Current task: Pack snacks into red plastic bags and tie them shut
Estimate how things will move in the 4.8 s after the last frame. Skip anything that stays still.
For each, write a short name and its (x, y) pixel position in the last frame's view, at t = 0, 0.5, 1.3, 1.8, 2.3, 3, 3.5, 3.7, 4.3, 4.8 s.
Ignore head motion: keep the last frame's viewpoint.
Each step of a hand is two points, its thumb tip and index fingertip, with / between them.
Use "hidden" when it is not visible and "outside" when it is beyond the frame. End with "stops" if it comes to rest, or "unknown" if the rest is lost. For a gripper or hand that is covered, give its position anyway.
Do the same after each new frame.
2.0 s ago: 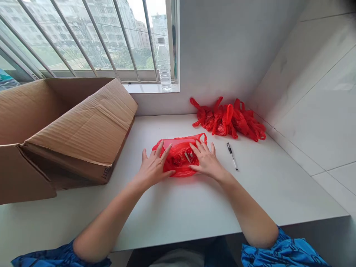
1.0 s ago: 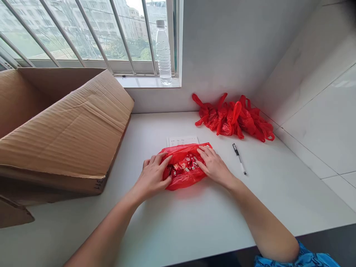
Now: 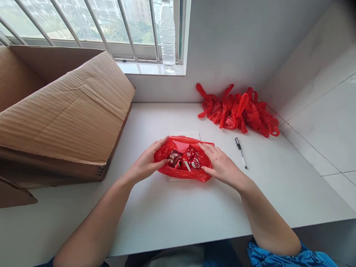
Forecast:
dark red snack packet: (175, 158) (184, 159) (184, 156) (196, 147) (193, 149) hidden hidden hidden hidden hidden
left hand: (168, 159)/(171, 138) (177, 161)/(177, 139) (178, 157)/(180, 158) (178, 160)/(180, 159) (185, 164)/(181, 161) (172, 155)/(175, 158) (177, 160)/(181, 162) (179, 158)/(179, 159) (179, 157)/(178, 166) (178, 157)/(176, 166)
right hand: (205, 166)/(197, 145) (185, 159)/(187, 156) (189, 159)/(188, 156) (205, 149)/(202, 150) (201, 153)/(199, 156) (194, 155)/(191, 156) (191, 160)/(185, 159) (192, 157)/(190, 154) (193, 153)/(191, 157) (193, 154)/(191, 158)

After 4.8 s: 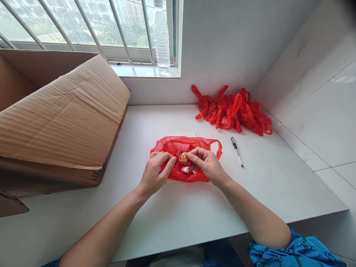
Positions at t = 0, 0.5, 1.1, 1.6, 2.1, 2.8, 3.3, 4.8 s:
red candy with gold emblem: (183, 159) (192, 151) hidden hidden hidden hidden hidden hidden
red and white snack packet: hidden hidden hidden hidden hidden hidden (193, 163) (188, 155)
left hand: (174, 159)/(172, 168) (179, 166)/(178, 167) (182, 171)/(184, 168) (178, 162)/(178, 149) (179, 163)/(181, 153) (176, 163)/(179, 161) (184, 170)/(190, 157) (178, 162)/(179, 164)
right hand: (189, 155)/(188, 159) (198, 149)/(196, 151) (194, 155)/(189, 153) (187, 162)/(186, 156) (188, 159)/(189, 163) (193, 153)/(189, 157) (198, 158)/(196, 152) (194, 155)/(190, 153)

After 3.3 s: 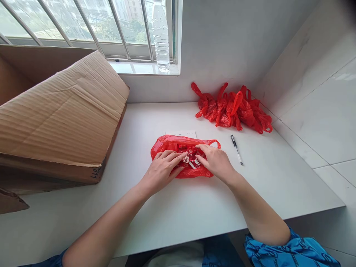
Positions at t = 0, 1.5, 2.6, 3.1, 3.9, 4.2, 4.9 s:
red and white snack packet: (192, 160) (187, 153) (191, 155) (189, 161) (187, 163) (186, 154) (186, 156)
left hand: (183, 168)/(189, 155) (178, 159)/(178, 162) (183, 167)/(183, 155) (181, 165)/(178, 172) (180, 158)/(176, 168) (175, 155)/(176, 163) (181, 161)/(178, 171)
right hand: (198, 155)/(195, 149) (193, 152)/(189, 151) (196, 149)/(200, 153) (194, 148)/(198, 159) (188, 159)/(186, 156) (188, 158)/(187, 159) (192, 150)/(184, 148)

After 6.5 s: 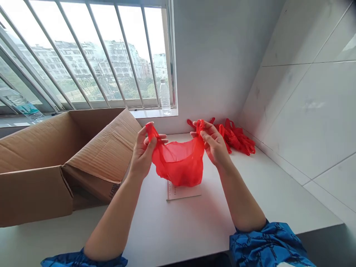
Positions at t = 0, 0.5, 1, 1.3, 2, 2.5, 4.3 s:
red plastic bag of snacks: (179, 161) (178, 172) (175, 174) (173, 172) (177, 177) (177, 182) (185, 182)
left hand: (157, 139)/(153, 124) (179, 156)/(179, 148) (178, 157)/(178, 154) (168, 146)/(172, 145) (178, 170)/(178, 160) (179, 178)/(179, 166) (187, 176)/(182, 178)
right hand: (202, 132)/(199, 123) (179, 146)/(173, 146) (176, 157)/(177, 155) (178, 163)/(177, 164) (178, 189)/(179, 157) (174, 186)/(176, 165) (203, 154)/(192, 161)

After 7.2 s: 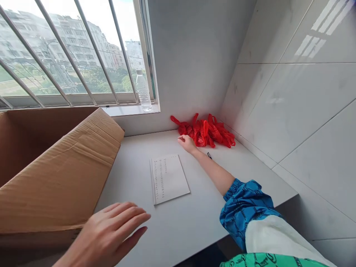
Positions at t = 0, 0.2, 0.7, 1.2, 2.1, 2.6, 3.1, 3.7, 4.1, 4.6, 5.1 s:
red plastic bag of snacks: (186, 129) (186, 131) (183, 141) (172, 195) (158, 182) (158, 179) (160, 181) (155, 182) (153, 178) (165, 177) (166, 179)
left hand: (143, 227)/(150, 219) (158, 203)/(162, 204) (157, 191)/(159, 196) (142, 175)/(144, 172) (165, 184)/(169, 179) (148, 173)/(148, 175) (160, 177)/(161, 179) (151, 175)/(155, 175) (145, 172)/(139, 164) (133, 173)/(127, 176) (169, 188)/(172, 188)
right hand: (178, 141)/(177, 140) (178, 140)/(179, 136) (182, 131)/(183, 132) (186, 153)/(188, 163) (167, 179)/(171, 173) (183, 164)/(185, 169) (172, 172)/(171, 172) (173, 171)/(175, 174) (179, 167)/(178, 159) (182, 161)/(189, 160) (176, 177)/(180, 180)

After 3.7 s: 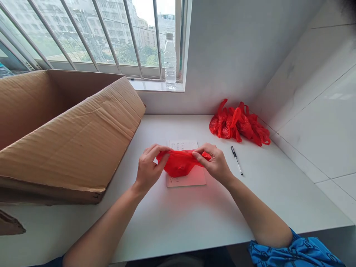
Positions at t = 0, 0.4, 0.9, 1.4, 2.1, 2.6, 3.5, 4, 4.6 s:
red plastic bag of snacks: (180, 163) (180, 156) (188, 159) (189, 162) (192, 158) (191, 167) (199, 164) stops
left hand: (168, 153)/(172, 154) (163, 149)/(156, 138) (150, 146)/(144, 148) (186, 172)/(189, 172) (190, 172)/(192, 171) (176, 178)/(177, 159) (182, 169)/(181, 162) (184, 166)/(182, 159) (179, 158)/(173, 171)
right hand: (193, 154)/(194, 158) (201, 151)/(202, 142) (205, 146)/(213, 146) (193, 161)/(197, 166) (200, 156)/(200, 162) unknown

